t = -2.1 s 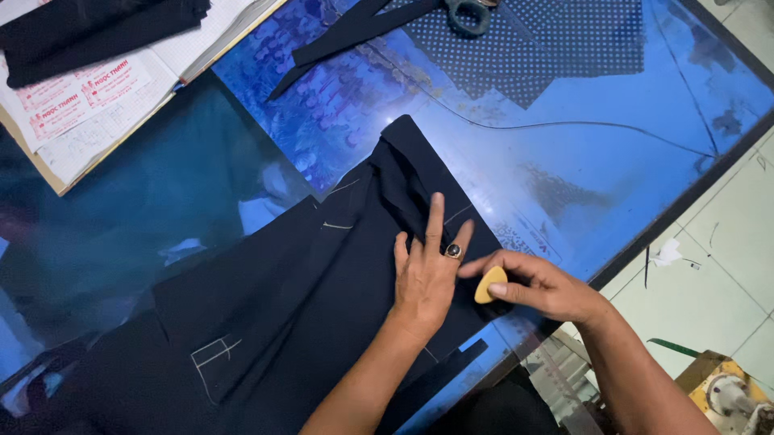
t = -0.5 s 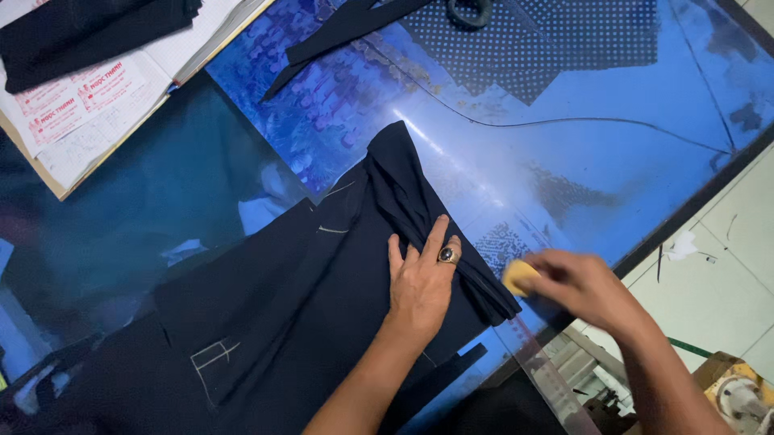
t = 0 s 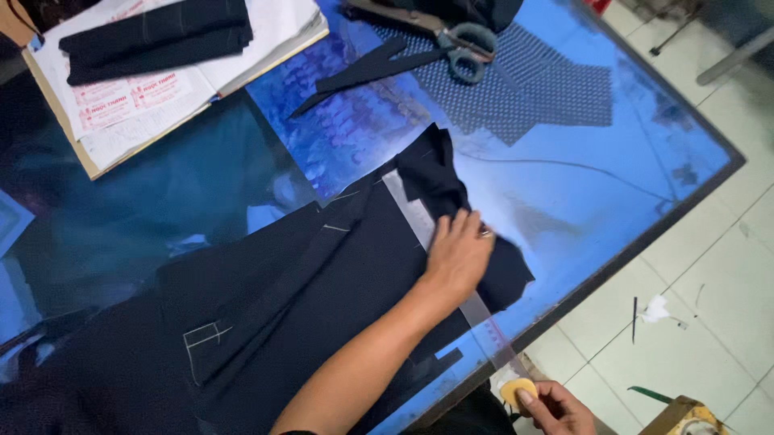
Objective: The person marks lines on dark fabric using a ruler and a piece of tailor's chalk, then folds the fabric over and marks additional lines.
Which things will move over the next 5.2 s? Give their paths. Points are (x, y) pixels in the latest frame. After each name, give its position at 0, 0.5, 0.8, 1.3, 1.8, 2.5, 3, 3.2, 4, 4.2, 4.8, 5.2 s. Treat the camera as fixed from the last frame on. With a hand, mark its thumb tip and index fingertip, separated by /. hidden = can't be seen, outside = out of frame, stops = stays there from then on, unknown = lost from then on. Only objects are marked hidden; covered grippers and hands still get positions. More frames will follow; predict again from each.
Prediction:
yellow tailor's chalk: (518, 391) (643, 404) (652, 253) (597, 159) stops
clear plastic ruler: (469, 298) (591, 359) (629, 190) (582, 117) (585, 102) stops
dark navy fabric with chalk lines: (333, 290) (327, 297) (337, 290) (352, 289) (354, 291) (349, 291) (344, 300) (341, 301) (351, 289) (353, 290) (359, 283) (361, 283)
left hand: (483, 242)/(486, 228) (368, 274)/(341, 245) (374, 276)/(347, 248) (508, 244)/(477, 242) (390, 283)/(388, 291) (482, 238)/(473, 245) (455, 272)/(438, 274) (458, 272)/(443, 282) (380, 305)/(367, 314) (377, 308)/(364, 318) (532, 238)/(515, 228) (402, 277)/(373, 282)
right hand: (521, 392)/(520, 394) (645, 393)/(636, 400) (659, 253)/(656, 263) (599, 157)/(603, 155) (549, 135)/(548, 124) (497, 165)/(493, 163) (462, 194)/(458, 189) (461, 195)/(458, 193) (432, 220)/(419, 202) (451, 155)/(450, 128) (486, 165)/(471, 163) (476, 170)/(468, 137)

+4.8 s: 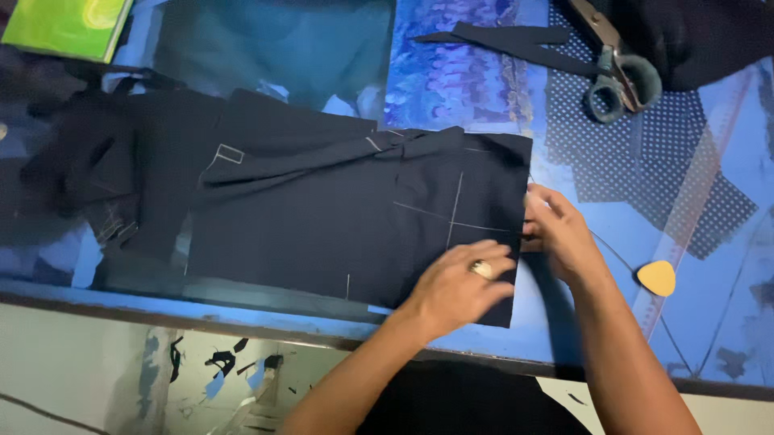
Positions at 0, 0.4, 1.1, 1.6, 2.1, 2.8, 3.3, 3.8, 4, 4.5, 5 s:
left hand: (510, 281)/(505, 264) (392, 233)/(367, 218) (519, 281)/(515, 251) (369, 231)/(357, 225) (421, 231)/(407, 231) (454, 243)/(458, 215) (450, 295)/(464, 261) (478, 321)/(490, 289) (467, 279)/(467, 247) (453, 257)/(442, 212) (513, 288)/(512, 238)
right hand: (534, 197)/(529, 190) (527, 199)/(545, 166) (514, 181)/(513, 175) (528, 162)/(543, 138) (515, 162)/(505, 165) (512, 187)/(520, 159) (515, 196)/(520, 169) (517, 193)/(528, 165) (499, 205)/(510, 179) (582, 251)/(602, 234) (645, 277)/(662, 279)

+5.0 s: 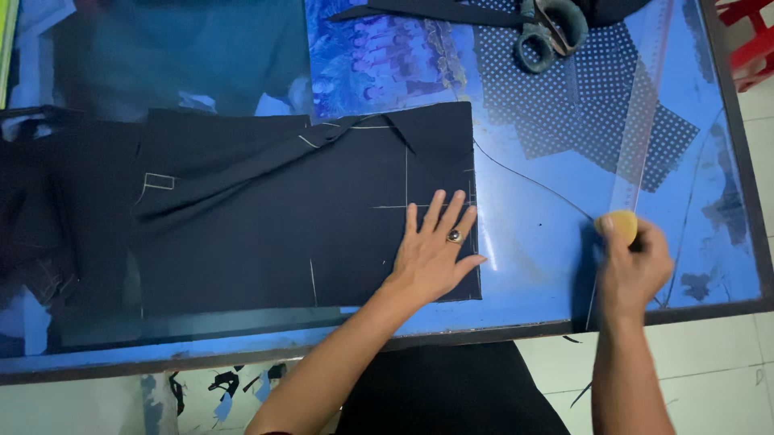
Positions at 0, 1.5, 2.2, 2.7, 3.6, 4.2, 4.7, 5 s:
yellow tailor's chalk: (619, 226) (585, 205) (479, 195) (478, 200) (450, 199) hidden hidden hidden
clear plastic ruler: (634, 151) (467, 226) (506, 224) stops
left hand: (482, 258)/(473, 208) (464, 226)/(404, 221) (464, 221)/(407, 214) (464, 221)/(406, 215) (465, 219)/(406, 214) (467, 217)/(429, 217) stops
right hand: (606, 221)/(622, 220) (583, 202)/(581, 207) (484, 200)/(476, 180) (483, 204)/(474, 194) (453, 203)/(436, 202) (438, 140)/(460, 137) (430, 134)/(427, 120) (430, 128)/(432, 120)

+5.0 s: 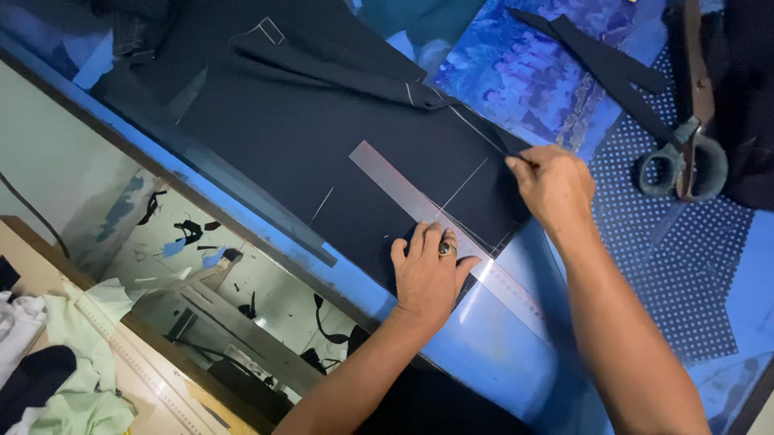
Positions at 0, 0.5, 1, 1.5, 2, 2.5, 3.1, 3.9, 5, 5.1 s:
yellow tailor's chalk: hidden hidden hidden hidden (523, 229) (438, 188) (564, 212) (526, 157) (477, 236) (470, 192)
dark navy fabric with chalk lines: (363, 147) (367, 152) (366, 151) (369, 153) (368, 153) (367, 153) (367, 153) (364, 151) (333, 153) (334, 149)
left hand: (479, 254)/(450, 233) (460, 247)/(460, 223) (453, 251)/(456, 229) (444, 257)/(453, 233) (450, 261)/(457, 234) (445, 257)/(455, 242) (443, 269)/(453, 246) (446, 258)/(452, 241) stops
right hand: (511, 164)/(518, 159) (468, 256)/(469, 251) (516, 187)/(517, 178) (488, 231)/(491, 216) (498, 211)/(495, 215) (433, 194)/(427, 175) (559, 216)/(555, 194) (522, 162)/(533, 155) (476, 237)/(470, 235) (470, 199)/(476, 195)

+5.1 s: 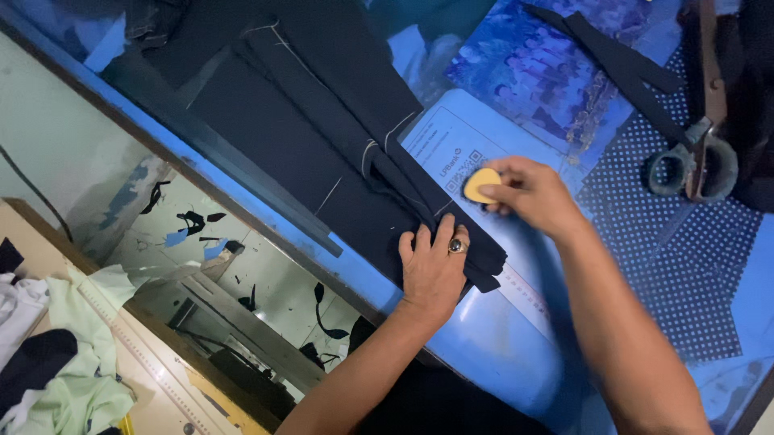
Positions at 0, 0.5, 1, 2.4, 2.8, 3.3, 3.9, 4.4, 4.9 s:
yellow tailor's chalk: (481, 185) (488, 216) (593, 240) hidden hidden hidden hidden hidden hidden
dark navy fabric with chalk lines: (346, 137) (348, 137) (368, 151) (364, 153) (364, 134) (370, 140) (379, 131) stops
left hand: (453, 250)/(461, 228) (453, 248)/(461, 229) (494, 240)/(515, 184) (423, 155)/(425, 135) (432, 152)/(429, 148) (421, 163)/(437, 151) (446, 135)/(455, 125) (404, 153)/(412, 151) (439, 115)/(443, 105)
right hand: (481, 192)/(487, 187) (491, 222)/(482, 205) (606, 233)/(598, 223) (439, 262)/(442, 267) (521, 209)/(523, 206) (465, 247)/(477, 241) (501, 208)/(514, 212) (483, 253)/(491, 248) (547, 175)/(561, 166)

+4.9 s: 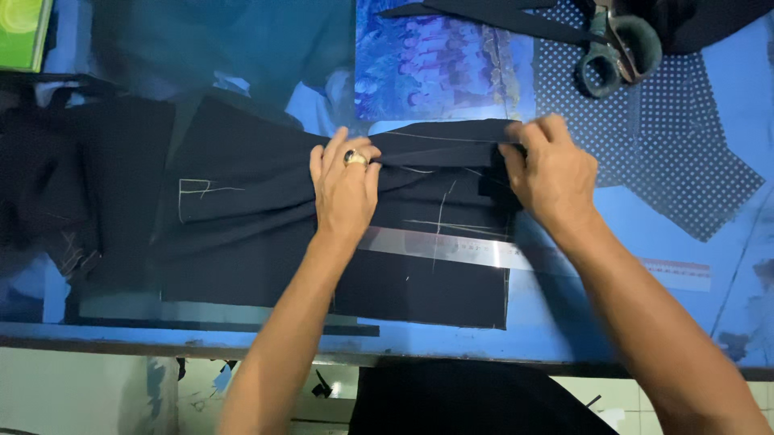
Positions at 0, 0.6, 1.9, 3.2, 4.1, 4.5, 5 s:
clear plastic ruler: (514, 256) (514, 256) (527, 240) (536, 239) (528, 257) stops
left hand: (376, 163)/(374, 153) (408, 197)/(409, 172) (418, 257)/(433, 250) (487, 274)/(465, 242) (478, 271)/(461, 263) (480, 268)/(462, 263) (481, 275)/(461, 260)
right hand: (502, 152)/(509, 137) (507, 165)/(502, 136) (537, 266)/(546, 241) (547, 238)/(549, 215) (495, 276)/(499, 279) (448, 144)/(436, 124) (471, 251)/(474, 250)

